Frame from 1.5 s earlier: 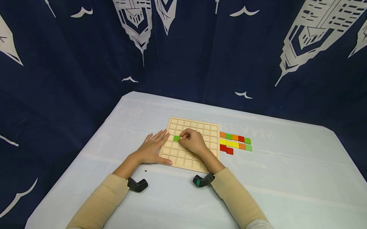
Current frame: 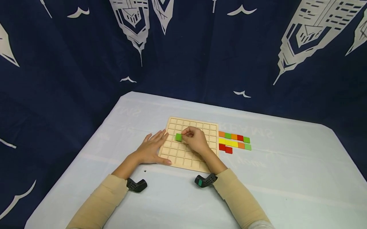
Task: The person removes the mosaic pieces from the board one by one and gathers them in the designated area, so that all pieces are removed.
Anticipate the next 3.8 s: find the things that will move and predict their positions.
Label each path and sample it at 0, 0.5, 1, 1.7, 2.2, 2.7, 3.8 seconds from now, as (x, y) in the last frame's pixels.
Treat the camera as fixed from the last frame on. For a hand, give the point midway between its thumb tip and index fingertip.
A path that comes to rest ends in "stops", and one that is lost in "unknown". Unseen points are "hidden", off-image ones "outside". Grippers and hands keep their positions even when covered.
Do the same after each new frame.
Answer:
green square mosaic tile: (179, 137) (188, 138) (195, 141) (204, 143) (210, 146) (217, 146) (231, 150)
right hand: (186, 136) (196, 137) (203, 139) (212, 143) (219, 144) (226, 145) (240, 149)

